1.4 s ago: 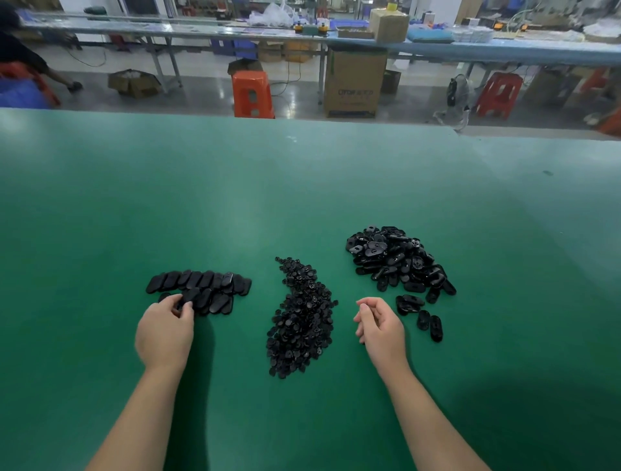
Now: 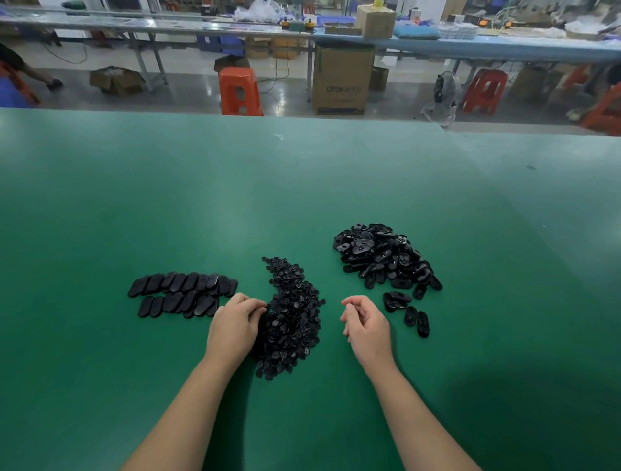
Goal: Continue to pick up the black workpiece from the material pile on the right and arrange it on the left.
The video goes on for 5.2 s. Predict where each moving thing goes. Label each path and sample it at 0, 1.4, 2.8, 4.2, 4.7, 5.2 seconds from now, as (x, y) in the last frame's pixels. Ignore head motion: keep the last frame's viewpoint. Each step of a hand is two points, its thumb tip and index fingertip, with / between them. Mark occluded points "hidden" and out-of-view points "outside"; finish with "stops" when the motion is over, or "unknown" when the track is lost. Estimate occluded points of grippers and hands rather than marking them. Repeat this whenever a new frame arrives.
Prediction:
black oval plastic shell: (390, 302) (390, 302) (358, 296) (348, 303) (344, 307) (341, 302)
left hand: (261, 306)/(264, 305) (265, 294)/(268, 290) (266, 296)/(272, 295) (267, 299)/(273, 295) (268, 298)/(275, 292) (314, 302)/(318, 300)
right hand: (349, 308)/(341, 307) (405, 306)/(397, 287) (361, 297)/(361, 286) (344, 305)/(341, 305) stops

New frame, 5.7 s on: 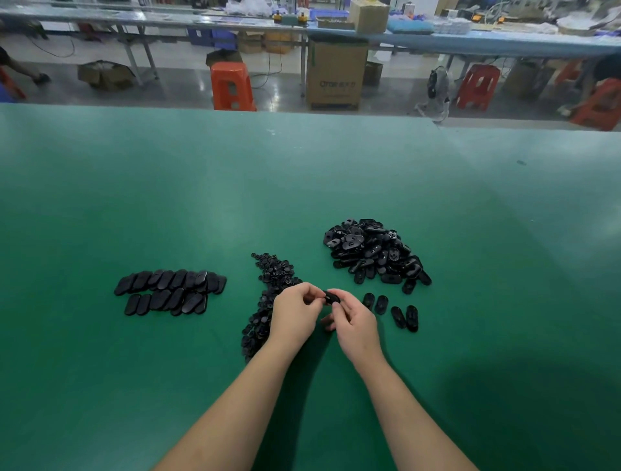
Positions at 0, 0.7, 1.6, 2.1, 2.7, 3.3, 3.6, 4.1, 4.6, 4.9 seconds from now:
black oval plastic shell: (332, 297) (330, 298) (335, 298) (335, 301) (300, 286) (145, 297) (136, 301) stops
left hand: (320, 300)/(325, 300) (327, 298)/(321, 289) (327, 301)/(326, 303) (327, 306)/(330, 304) (298, 291)/(295, 284) (144, 301)/(137, 300) (134, 301)/(127, 298) (244, 274)/(252, 268) (242, 285)/(244, 288) (241, 298)/(242, 302)

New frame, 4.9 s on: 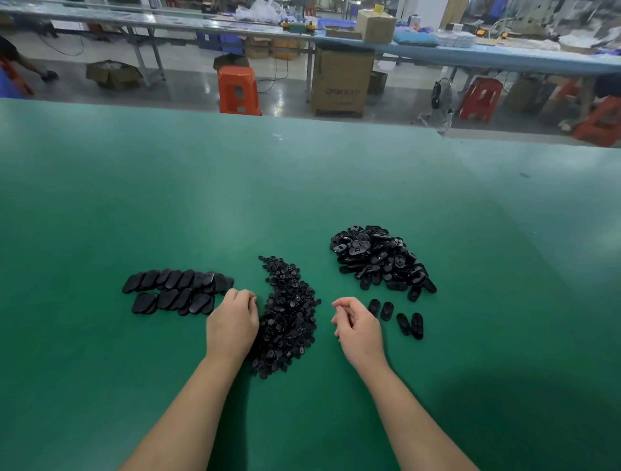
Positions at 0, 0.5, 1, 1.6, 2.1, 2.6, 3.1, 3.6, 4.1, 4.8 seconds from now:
black oval plastic shell: (374, 308) (373, 306) (364, 302) (334, 302) (337, 302) (338, 302) stops
left hand: (249, 299)/(250, 303) (253, 297)/(255, 294) (256, 298)/(256, 300) (251, 298)/(253, 296) (270, 291)/(274, 292) (311, 291)/(313, 289) (322, 305)/(324, 304) (335, 300)/(336, 301) (342, 301)/(336, 303) (337, 303)/(336, 305)
right hand: (340, 310)/(330, 308) (372, 300)/(374, 289) (362, 298)/(368, 295) (340, 309)/(336, 303) (338, 307)/(338, 306) (334, 305)/(335, 306) (345, 306)/(338, 297) (343, 306)/(335, 300) (346, 300)/(338, 300) (345, 305)/(338, 302)

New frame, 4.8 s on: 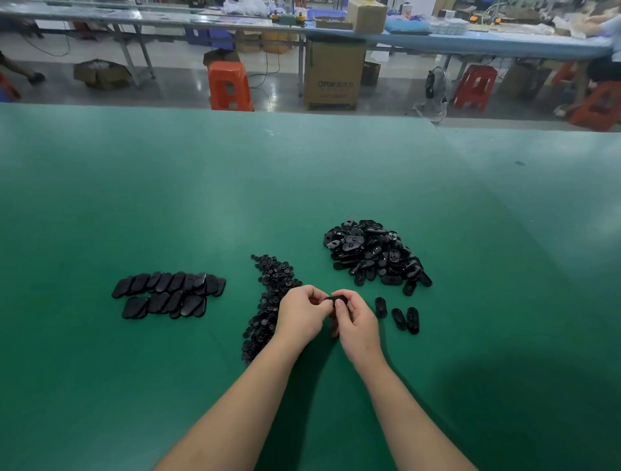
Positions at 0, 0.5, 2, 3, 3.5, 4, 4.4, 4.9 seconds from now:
black oval plastic shell: (336, 299) (338, 301) (188, 287) stops
black oval plastic shell: (380, 307) (380, 307) (380, 307) (380, 307) (376, 304) (350, 291) (327, 296) (332, 302)
left hand: (330, 301)/(329, 303) (329, 304)/(332, 300) (240, 287)/(243, 282) (248, 293)/(246, 295) (252, 295)/(249, 301) (242, 289)/(241, 294) (243, 292)/(247, 288) (244, 294)/(250, 291)
right hand: (338, 302)/(331, 300) (338, 302)/(334, 300) (334, 301)/(327, 304) (332, 308)/(324, 306) (373, 299)/(374, 291) (355, 292)/(344, 291) (328, 303)/(329, 284) (332, 311)/(330, 295)

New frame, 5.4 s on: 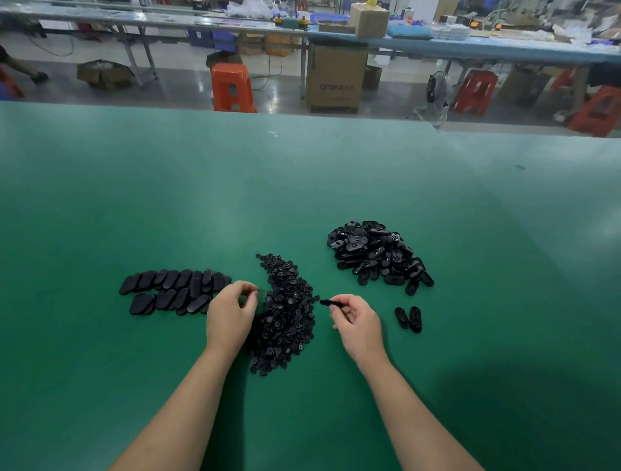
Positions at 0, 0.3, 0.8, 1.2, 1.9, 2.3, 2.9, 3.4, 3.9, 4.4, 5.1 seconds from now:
black oval plastic shell: (332, 303) (329, 301) (333, 301) (333, 300) (332, 301) (336, 301) (338, 300) (341, 299) (336, 301) (178, 287) (180, 290)
left hand: (253, 294)/(256, 292) (275, 292)/(279, 292) (323, 298)/(326, 296) (322, 297)/(324, 295) (328, 300)/(325, 298) (329, 303)/(331, 303) (330, 302)/(329, 305) (330, 298)/(333, 301) (329, 299)/(333, 290) (183, 287)/(173, 281) (281, 261)/(269, 244)
right hand: (332, 309)/(329, 304) (336, 307)/(326, 298) (336, 307)/(329, 297) (335, 308)/(328, 297) (338, 304)/(329, 298) (339, 305)/(330, 301) (337, 304)/(330, 300) (340, 304)/(334, 298) (341, 301)/(335, 296) (336, 300)/(331, 297) (332, 301)/(327, 300)

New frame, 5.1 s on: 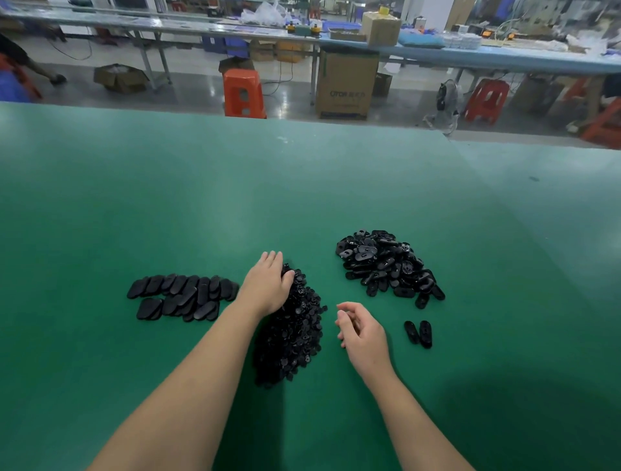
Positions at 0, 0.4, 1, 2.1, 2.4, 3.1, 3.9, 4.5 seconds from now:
black oval plastic shell: (411, 332) (411, 332) (411, 332) (411, 332) (411, 332) (404, 325) (331, 316) (329, 313)
left hand: (289, 270)/(277, 251) (292, 288)/(286, 272) (277, 298)/(285, 284) (255, 311)/(262, 305) (256, 312)/(261, 306) (257, 310)/(261, 303) (260, 312)/(264, 304) (309, 308)/(313, 308)
right hand: (340, 313)/(335, 311) (340, 313)/(334, 312) (340, 314)/(335, 314) (341, 316)/(334, 315) (336, 320)/(330, 318) (398, 327)/(399, 313) (336, 319)/(333, 313) (340, 318)/(333, 314)

